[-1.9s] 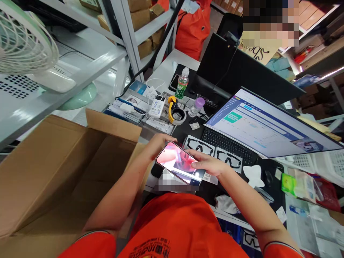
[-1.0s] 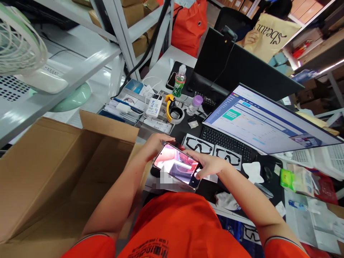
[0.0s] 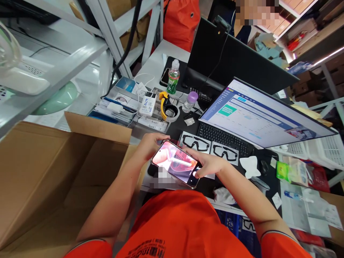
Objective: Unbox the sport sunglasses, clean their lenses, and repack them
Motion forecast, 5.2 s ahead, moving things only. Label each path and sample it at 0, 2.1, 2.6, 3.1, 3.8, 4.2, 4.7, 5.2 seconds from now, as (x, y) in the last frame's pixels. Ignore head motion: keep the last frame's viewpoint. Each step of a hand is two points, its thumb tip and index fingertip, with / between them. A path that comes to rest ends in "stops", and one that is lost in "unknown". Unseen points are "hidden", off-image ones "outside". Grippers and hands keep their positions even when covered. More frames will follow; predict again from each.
smartphone: (176, 164) (176, 164) (177, 165) (177, 166) (182, 160) (181, 180) (189, 189) (187, 189)
pink sport sunglasses with mirrored lens: hidden hidden hidden hidden hidden (182, 143) (190, 148) (191, 148)
right hand: (196, 179)/(176, 156) (198, 179)/(175, 153) (197, 179)/(175, 155) (198, 179)/(176, 158) (190, 172)/(182, 153) (181, 173)/(178, 163) (192, 171)/(187, 170) (180, 174)/(184, 169)

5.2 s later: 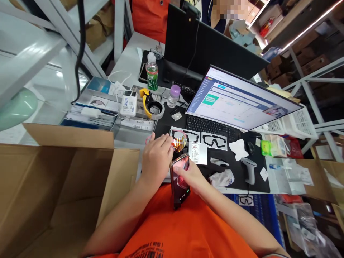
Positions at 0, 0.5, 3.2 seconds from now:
smartphone: (180, 181) (177, 186) (166, 160)
left hand: (168, 145)/(174, 138) (164, 144)/(168, 137) (155, 145)/(155, 149)
right hand: (171, 167)/(175, 163) (181, 177)/(175, 168) (180, 183)/(161, 159)

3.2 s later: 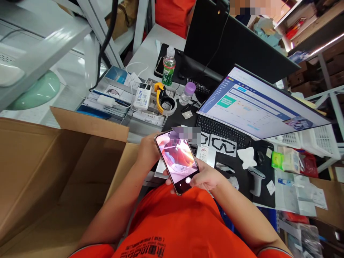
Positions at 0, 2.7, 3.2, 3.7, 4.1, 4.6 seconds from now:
smartphone: (177, 161) (181, 147) (181, 148) (180, 148) (182, 149) (217, 157)
left hand: (165, 142)/(165, 146) (166, 133)/(160, 140) unknown
right hand: (190, 188)/(172, 158) (195, 176)/(175, 151) (195, 175)/(174, 146) (195, 176)/(176, 152) (195, 175)/(177, 152) (241, 151)/(197, 149)

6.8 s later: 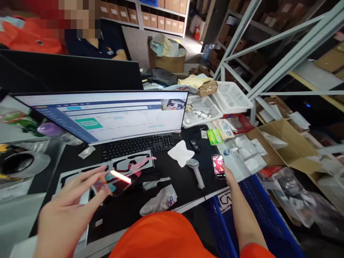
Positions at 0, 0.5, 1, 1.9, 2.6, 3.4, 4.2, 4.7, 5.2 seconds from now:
smartphone: (218, 171) (220, 162) stops
pink sport sunglasses with mirrored lens: (117, 181) (163, 175) (168, 173) (170, 168) (191, 170) (174, 175) (155, 184) (151, 190) (144, 201)
grey pouch with blue drawstring: (159, 201) (159, 201) (159, 201) (159, 201) (158, 200) (119, 181) (127, 187) (125, 190) (125, 190)
left hand: (115, 181)/(114, 172) (151, 176)/(156, 169) (160, 176)/(163, 167) (158, 178)/(158, 180) (177, 191)/(173, 189) (126, 203)/(133, 199) (137, 188)/(136, 194) (134, 198)/(137, 203) (127, 198)/(133, 203)

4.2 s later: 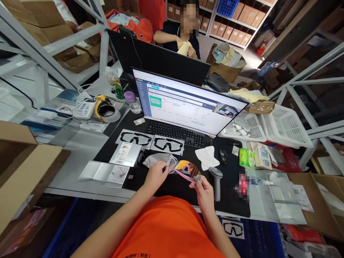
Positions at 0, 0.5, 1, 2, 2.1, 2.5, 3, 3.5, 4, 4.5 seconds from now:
pink sport sunglasses with mirrored lens: (187, 171) (181, 173) (174, 179) (173, 171) (175, 168) (169, 174) (167, 178) hidden hidden hidden
grey pouch with blue drawstring: (160, 161) (157, 162) (161, 162) (168, 162) (167, 159) (161, 159) (156, 166) (166, 170) (166, 169) (166, 179)
left hand: (169, 166)/(167, 170) (165, 172)/(166, 177) (161, 169)/(163, 176) (166, 157)/(168, 157) (158, 161)/(159, 160) (163, 172)/(159, 179) (155, 182)/(154, 186) (163, 187)/(159, 194) (161, 181)/(156, 191) (153, 175)/(151, 171)
right hand: (196, 179)/(193, 183) (192, 180)/(186, 185) (185, 187)/(177, 180) (181, 177)/(176, 176) (181, 175)/(177, 178) (174, 184)/(171, 187) (175, 184)/(170, 184) (169, 179)/(167, 177) (166, 173)/(166, 174) (168, 189)/(165, 189)

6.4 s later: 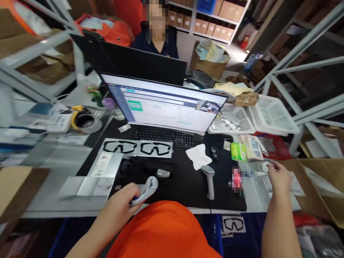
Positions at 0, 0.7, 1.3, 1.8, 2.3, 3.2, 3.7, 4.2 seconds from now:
grey pouch with blue drawstring: (145, 191) (145, 205) (152, 196) (159, 198) (152, 199) (146, 179) (146, 183) (156, 178)
left hand: (141, 197)/(135, 204) (128, 220)/(113, 235) (137, 209)/(131, 218) (150, 202)/(151, 198) (152, 195)/(153, 195) (144, 190)/(149, 183) (149, 193)/(149, 187) (149, 187)/(148, 180)
right hand: (256, 157)/(256, 155) (165, 200)/(172, 206) (192, 176)/(190, 186) (173, 174)/(175, 182) (151, 202)/(152, 194) (152, 183)/(150, 176) (143, 184)/(145, 179) (168, 193)/(160, 183)

